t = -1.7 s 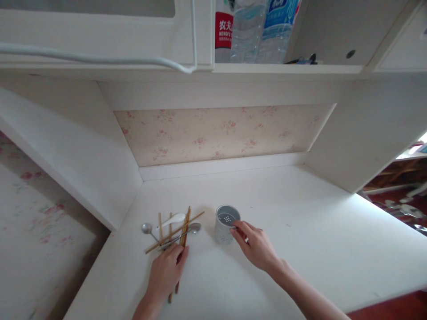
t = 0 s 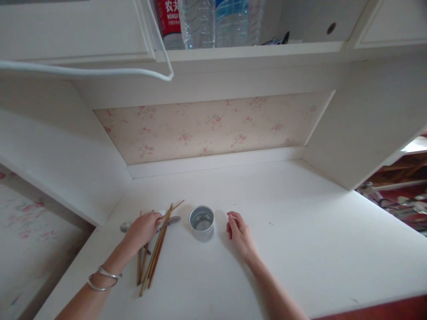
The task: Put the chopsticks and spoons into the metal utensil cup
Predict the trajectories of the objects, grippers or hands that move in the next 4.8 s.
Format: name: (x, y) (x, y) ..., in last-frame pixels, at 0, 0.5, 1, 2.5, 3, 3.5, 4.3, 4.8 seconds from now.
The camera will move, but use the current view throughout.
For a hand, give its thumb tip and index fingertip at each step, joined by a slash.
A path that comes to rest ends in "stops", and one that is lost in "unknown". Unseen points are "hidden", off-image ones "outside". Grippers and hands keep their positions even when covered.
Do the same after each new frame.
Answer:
wooden chopstick: (163, 216) (186, 183) (200, 200) (207, 204) stops
wooden chopstick: (156, 249) (156, 249) (156, 249) (156, 249) (154, 245) (180, 231) (214, 199) (209, 205)
left hand: (161, 219)/(162, 225) (189, 184)/(188, 182) (201, 198)/(203, 200) unknown
right hand: (231, 216)/(226, 216) (231, 215)/(227, 213) (229, 215)/(223, 219) (145, 262)/(153, 254) (151, 244)/(146, 255) (165, 231)/(170, 207) (206, 201)/(207, 195) (203, 204)/(201, 206)

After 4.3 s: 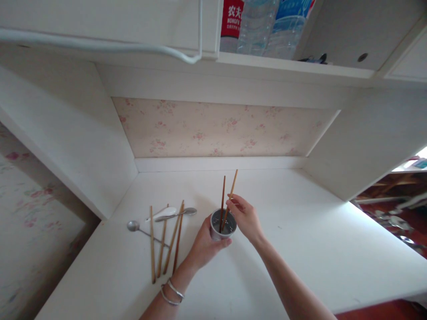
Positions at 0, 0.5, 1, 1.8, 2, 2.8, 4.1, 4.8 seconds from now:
wooden chopstick: (179, 237) (179, 237) (179, 237) (181, 232) (182, 243) (209, 210) (205, 183) (227, 205)
left hand: (232, 240)/(223, 215) (231, 240)/(221, 215) (235, 241)/(226, 215) (181, 235)/(176, 241) (183, 236)/(180, 244) (210, 204)/(211, 212) (209, 184)/(205, 180) (230, 205)/(232, 210)
right hand: (229, 200)/(227, 195) (225, 204)/(220, 205) (221, 243)/(229, 206) (222, 244)/(229, 214) stops

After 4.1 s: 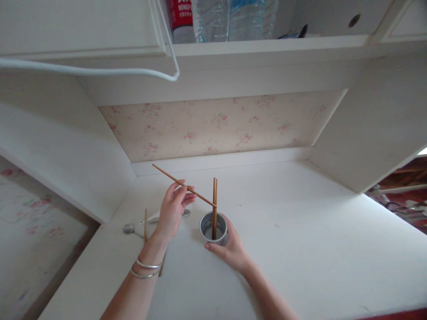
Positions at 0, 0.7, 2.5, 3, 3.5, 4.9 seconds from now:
wooden chopstick: (185, 186) (211, 206) (207, 210) stops
wooden chopstick: (164, 253) (164, 253) (164, 253) (164, 241) (143, 224) (233, 188)
left hand: (187, 187)/(186, 182) (213, 207)/(217, 212) (207, 224)/(207, 218) (200, 216)/(206, 215) (206, 240)/(209, 224) (216, 251)/(210, 219)
right hand: (207, 246)/(216, 215) (208, 246)/(216, 214) (159, 256)/(156, 248) (164, 244)/(165, 248) (139, 228)/(136, 225) (225, 199)/(252, 172)

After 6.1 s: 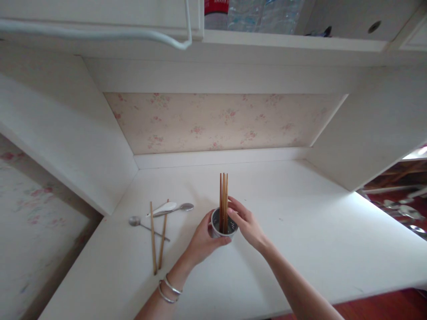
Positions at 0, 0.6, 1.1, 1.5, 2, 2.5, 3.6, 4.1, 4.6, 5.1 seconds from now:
wooden chopstick: (153, 237) (154, 236) (149, 236) (186, 194) (219, 197) (222, 203) hidden hidden hidden hidden
wooden chopstick: (163, 235) (163, 235) (163, 235) (163, 235) (163, 235) (163, 235) (163, 235) (164, 233) (162, 241) (185, 218)
left hand: (232, 241)/(222, 210) (171, 225)/(170, 226) (154, 225)/(151, 233) (191, 196)/(189, 192) (222, 197)/(221, 197) (224, 214)/(220, 202) (229, 244)/(216, 210) (228, 238)/(220, 210) (226, 240)/(217, 209) unknown
right hand: (229, 211)/(225, 200) (223, 239)/(223, 212) unknown

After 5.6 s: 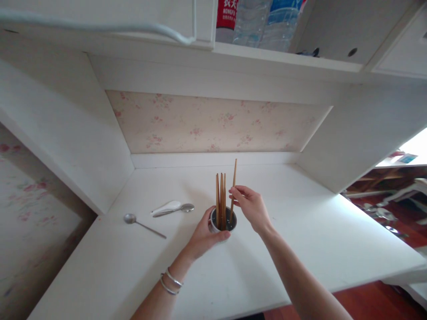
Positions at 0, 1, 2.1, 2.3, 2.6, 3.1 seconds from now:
wooden chopstick: (233, 193) (228, 202) hidden hidden hidden hidden
long thin round-bowled metal spoon: (145, 226) (145, 226) (147, 228) (174, 209) (198, 195) (213, 204)
left hand: (231, 235)/(223, 207) (231, 240)/(222, 207) (148, 217)/(147, 226) (176, 199)/(175, 205) (199, 188)/(199, 192) (216, 201)/(216, 204)
right hand: (232, 188)/(229, 190) (232, 232)/(224, 204) (224, 238)/(227, 207) (225, 237)/(227, 207) (226, 238)/(226, 208) (229, 236)/(226, 207)

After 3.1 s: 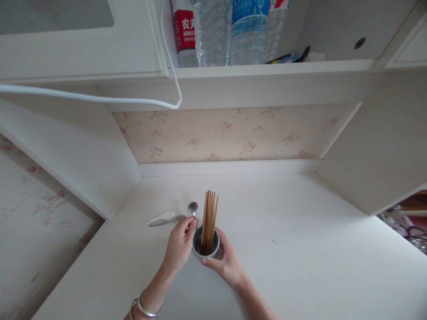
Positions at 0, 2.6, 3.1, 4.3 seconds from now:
long thin round-bowled metal spoon: (195, 222) (206, 222) stops
metal tablespoon: (167, 221) (199, 236) (218, 230) (219, 232)
right hand: (203, 262)/(209, 226) (198, 234)/(195, 224) (216, 230)/(216, 222) (202, 251)/(208, 232)

